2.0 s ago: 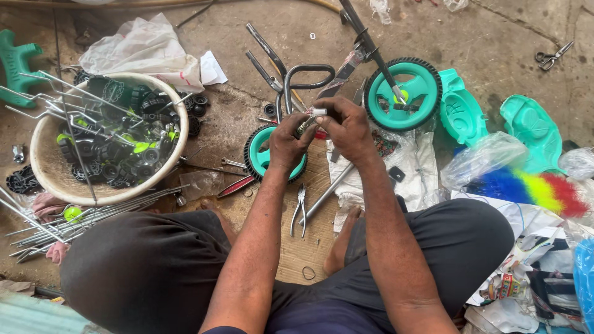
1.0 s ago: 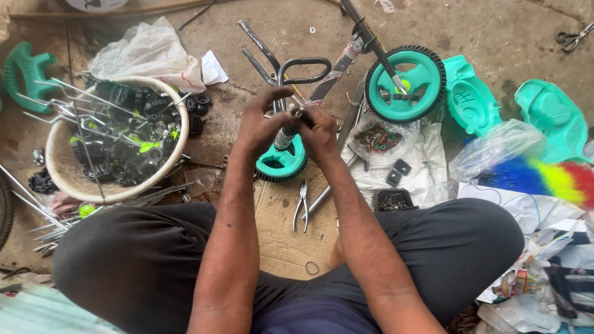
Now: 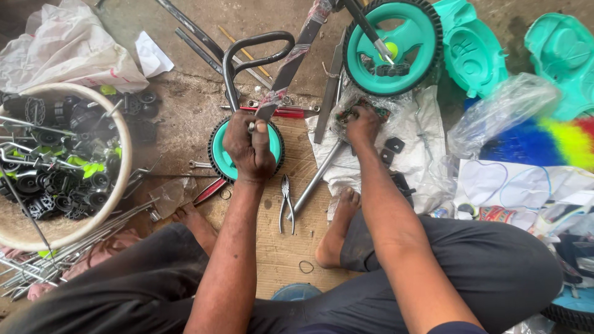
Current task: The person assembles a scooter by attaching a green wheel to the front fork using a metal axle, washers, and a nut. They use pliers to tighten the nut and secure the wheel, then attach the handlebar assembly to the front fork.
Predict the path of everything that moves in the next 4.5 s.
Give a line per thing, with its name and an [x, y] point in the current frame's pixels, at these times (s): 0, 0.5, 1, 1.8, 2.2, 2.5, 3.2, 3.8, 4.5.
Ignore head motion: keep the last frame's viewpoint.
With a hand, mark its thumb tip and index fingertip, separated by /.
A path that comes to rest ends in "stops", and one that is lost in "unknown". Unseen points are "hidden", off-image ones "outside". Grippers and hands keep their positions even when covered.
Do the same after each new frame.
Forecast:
small black bike frame with green wheels: [290, 67] [280, 54] [276, 62] [282, 76] [290, 68] [286, 73] [314, 82] [305, 90] [308, 47]
left hand: [258, 121]/[259, 130] [261, 118]/[257, 127] [265, 116]/[258, 128] [268, 119]/[261, 132] [270, 117]/[264, 124] [262, 117]/[265, 121] [280, 121]/[276, 109] [276, 117]/[268, 126] [285, 118]/[278, 118]
right hand: [351, 118]/[354, 110] [347, 110]/[353, 105] [343, 120]/[332, 114] [337, 102]/[343, 95] [254, 135]/[256, 119] [252, 123]/[257, 111] [273, 118]/[276, 116] [290, 133]/[287, 116] [259, 128]/[266, 115]

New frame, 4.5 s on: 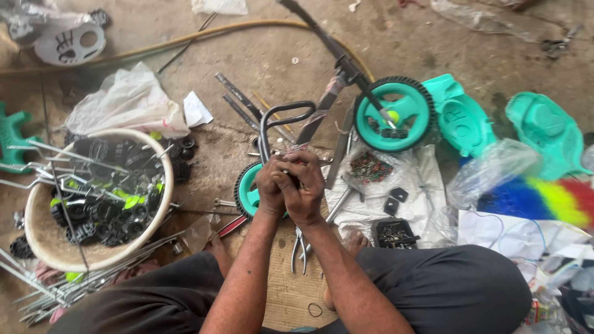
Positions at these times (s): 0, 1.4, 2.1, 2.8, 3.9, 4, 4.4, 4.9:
small black bike frame with green wheels: [316, 118] [314, 118] [312, 130] stops
left hand: [295, 167]/[289, 167] [290, 160]/[280, 170] [286, 188]/[272, 183] [307, 217]/[300, 205] [302, 213]/[295, 211] [301, 213]/[293, 211] [307, 214]/[299, 212] [309, 215]/[301, 213]
right hand: [274, 174]/[280, 164] [299, 159]/[296, 159] [321, 163]/[322, 161] [312, 190]/[302, 193] [337, 183]/[338, 178] [351, 177]/[359, 165] [362, 188]/[360, 181] [362, 187]/[359, 178]

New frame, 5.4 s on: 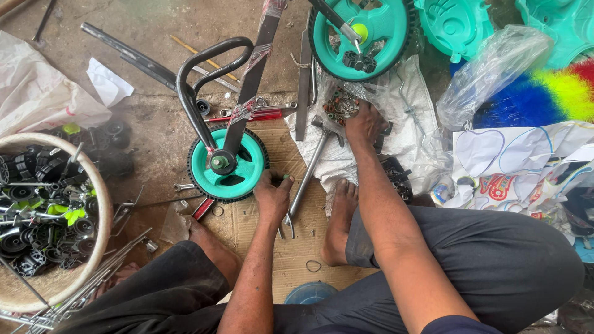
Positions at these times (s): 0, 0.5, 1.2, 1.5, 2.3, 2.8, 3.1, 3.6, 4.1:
right hand: [355, 118]/[358, 98] [354, 121]/[349, 116] [346, 118]/[344, 111] [337, 114]/[338, 111] [346, 112]/[349, 111] [352, 115]/[350, 111] [339, 117]/[341, 112] [341, 119]/[345, 117] [344, 121]/[348, 120]

